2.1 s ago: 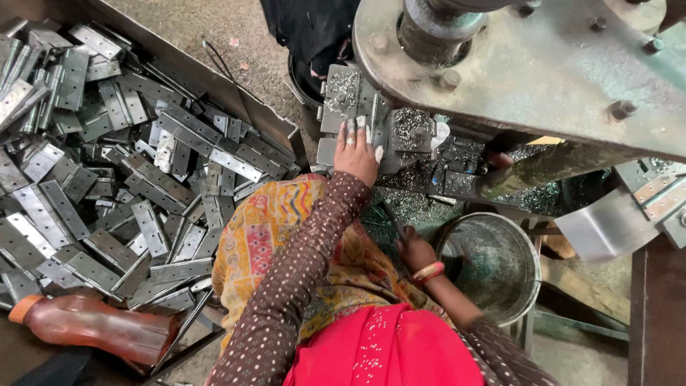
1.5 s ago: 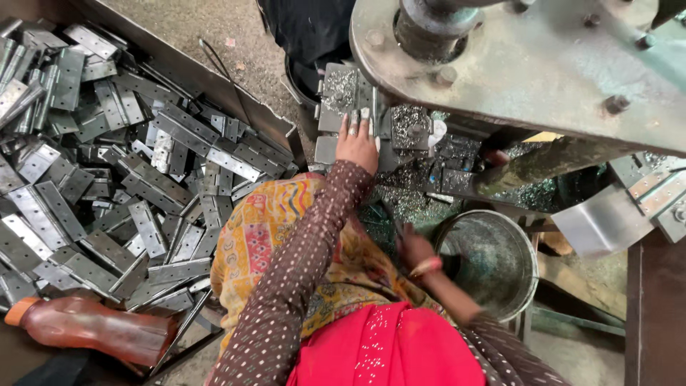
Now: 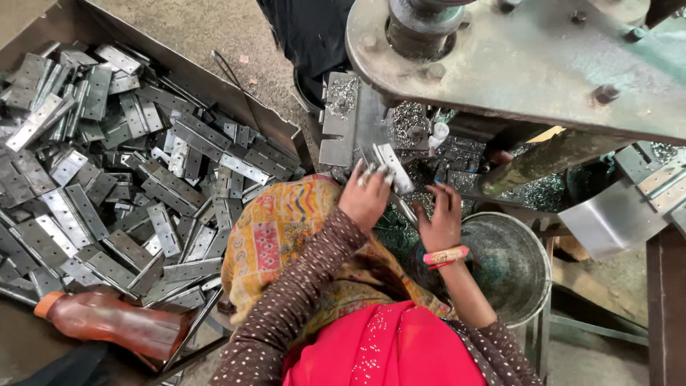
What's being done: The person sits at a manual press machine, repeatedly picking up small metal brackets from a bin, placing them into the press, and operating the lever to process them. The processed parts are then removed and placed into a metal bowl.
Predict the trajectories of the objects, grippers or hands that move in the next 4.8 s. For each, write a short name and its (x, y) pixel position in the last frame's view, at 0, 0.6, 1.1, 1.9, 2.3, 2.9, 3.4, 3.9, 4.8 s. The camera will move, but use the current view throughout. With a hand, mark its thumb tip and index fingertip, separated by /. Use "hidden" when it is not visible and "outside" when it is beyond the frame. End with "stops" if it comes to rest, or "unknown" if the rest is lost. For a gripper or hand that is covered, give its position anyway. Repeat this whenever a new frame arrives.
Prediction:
steel hinge: (388, 168) (345, 129) (360, 128) (373, 127) (366, 124) (372, 126) (373, 127) (369, 114) (373, 102)
left hand: (384, 187)/(384, 175) (352, 145)/(350, 131) (376, 170)/(369, 160) (385, 183)/(371, 175) (386, 147)/(366, 135) (382, 157)/(371, 147) (375, 162)/(368, 157) (374, 157)/(367, 152) (377, 132)/(370, 129)
right hand: (415, 201)/(431, 185) (414, 201)/(426, 190) (413, 203)/(421, 195) (410, 203)/(416, 198) (411, 203)/(417, 198) (406, 210)/(417, 201) (402, 234)/(418, 221) (399, 236)/(413, 220) (403, 226)/(421, 218)

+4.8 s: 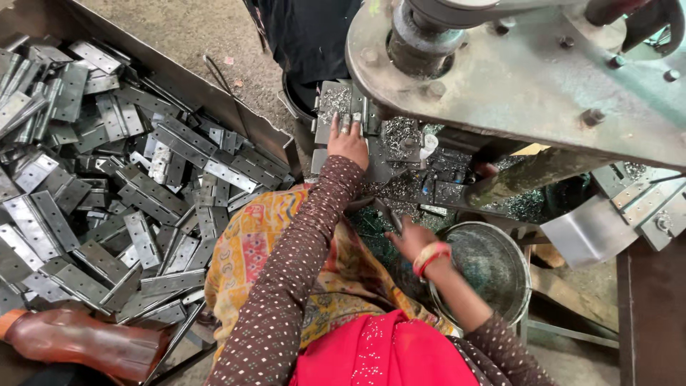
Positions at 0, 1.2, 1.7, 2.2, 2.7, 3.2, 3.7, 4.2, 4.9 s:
steel hinge: hidden hidden hidden (211, 215) (275, 148) (349, 156) (358, 146) (358, 136) (361, 125)
left hand: (367, 142)/(359, 138) (223, 184)/(205, 176) (223, 185)/(198, 179) (209, 226)/(189, 225) (267, 181)/(267, 169) (354, 195)/(347, 176) (358, 182)/(352, 171) (358, 179)/(351, 174) (362, 166)/(356, 162)
right hand: (390, 235)/(407, 228) (405, 205)/(405, 201) (408, 215)/(411, 211) (413, 229)/(416, 224) (407, 216)/(409, 213) (405, 218)/(404, 214) (390, 228)/(400, 217) (383, 245)/(399, 234) (385, 241)/(402, 232)

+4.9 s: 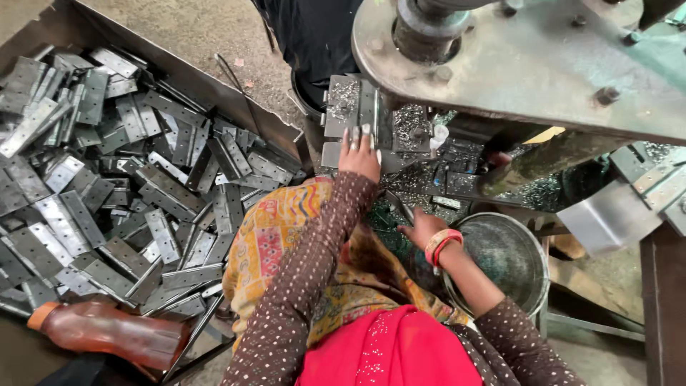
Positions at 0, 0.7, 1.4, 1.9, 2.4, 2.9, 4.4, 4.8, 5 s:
metal press lever: (405, 212) (401, 221) (406, 211) (406, 211) (406, 211) (395, 227) (401, 223) (401, 221) (405, 217)
steel hinge: (372, 116) (371, 111) (383, 164) (361, 152) (371, 151) (372, 132) (375, 118) (372, 107) (373, 100)
left hand: (375, 157)/(368, 154) (370, 139)/(365, 141) (380, 190)/(377, 181) (382, 152)/(379, 151) (374, 185)/(361, 179) (373, 171)/(362, 158) (376, 154)/(371, 154) (381, 134)/(375, 129) (376, 142)/(373, 133)
right hand: (401, 233)/(418, 223) (401, 235)/(415, 227) (412, 204)/(426, 190) (413, 206)/(425, 193) (411, 205)/(421, 195) (393, 237)/(407, 229) (398, 237)/(412, 222) (403, 235)/(413, 228) (403, 235)/(415, 222)

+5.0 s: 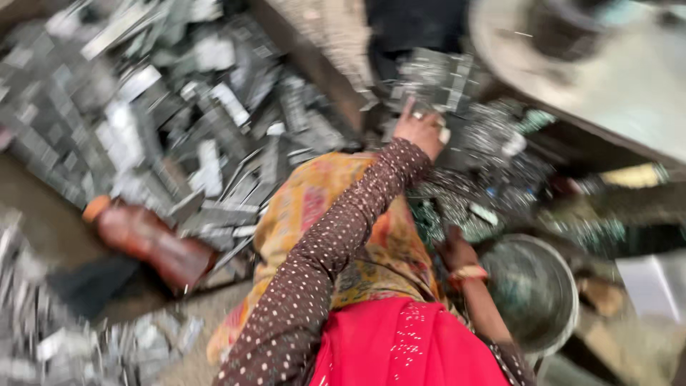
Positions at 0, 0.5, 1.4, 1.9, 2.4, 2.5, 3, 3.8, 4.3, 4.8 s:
steel hinge: hidden hidden (278, 155) (420, 129) (426, 126) (427, 139) (437, 129) (441, 129) (441, 121) (445, 119)
left hand: (441, 140)/(440, 130) (273, 154)/(262, 148) (271, 166)/(264, 154) (407, 167)/(408, 162) (404, 144)/(403, 136) (412, 179)/(406, 164) (430, 164)/(420, 155) (434, 166)/(424, 156) (439, 149)/(431, 136) (436, 155)/(427, 134)
right hand: (435, 241)/(450, 232) (455, 221)/(466, 211) (459, 227)/(470, 219) (455, 230)/(464, 222) (450, 232)/(458, 224) (447, 232)/(456, 223) (435, 238)/(455, 226) (429, 245)/(442, 241) (434, 241)/(447, 240) (434, 239)/(451, 237)

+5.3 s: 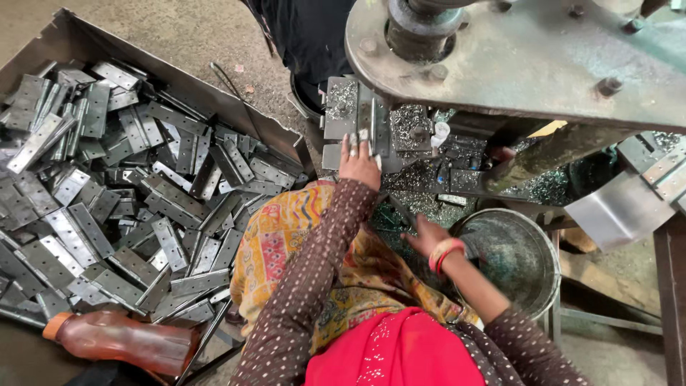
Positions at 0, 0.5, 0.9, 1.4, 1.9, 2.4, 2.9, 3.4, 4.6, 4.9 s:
steel hinge: (371, 120) (374, 119) (372, 110) (375, 134) (390, 152) (368, 140) (373, 133) (373, 131) (371, 115) (373, 104)
left hand: (374, 157)/(368, 151) (382, 154)/(374, 155) (376, 134)/(368, 141) (377, 184)/(378, 172) (389, 161)/(378, 156) (356, 165)/(344, 152) (379, 172)/(366, 160) (372, 169)/(369, 162) (381, 153)/(372, 147) (373, 141)/(371, 139)
right hand: (403, 233)/(420, 224) (402, 241)/(416, 228) (406, 240)/(417, 231) (421, 202)/(435, 186) (426, 203)/(440, 188) (424, 204)/(434, 190) (410, 222)/(425, 208) (407, 236)/(422, 221) (406, 238)/(418, 225) (410, 232)/(424, 224)

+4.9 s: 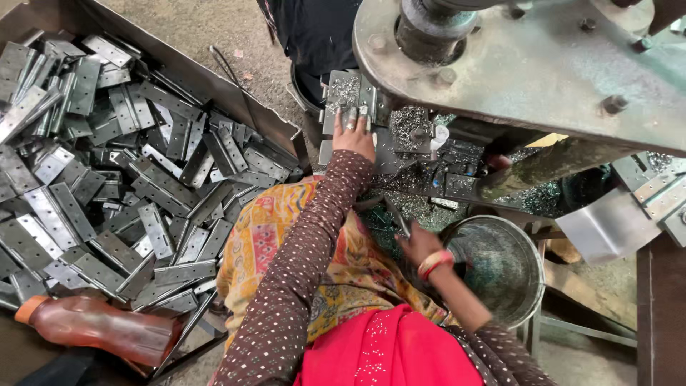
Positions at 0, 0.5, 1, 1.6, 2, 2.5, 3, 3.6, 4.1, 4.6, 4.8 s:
steel hinge: hidden hidden (154, 192) (261, 163) (374, 142) (374, 142) (375, 142) (374, 134) (372, 124) stops
left hand: (370, 144)/(367, 141) (318, 138)/(314, 131) (195, 186)/(188, 180) (267, 191)/(260, 179) (387, 180)/(385, 173) (374, 176)/(367, 171) (375, 172)/(367, 167) (379, 169)/(364, 157) (377, 155)/(364, 148) (369, 162)/(360, 156) (373, 160)/(363, 152)
right hand: (399, 236)/(413, 228) (411, 225)/(423, 211) (410, 214)/(417, 203) (413, 211)/(420, 201) (411, 217)/(419, 207) (402, 234)/(414, 225) (401, 238)/(418, 225) (399, 228)/(417, 219) (399, 239)/(414, 231) (397, 247)/(402, 234) (394, 246)/(410, 230)

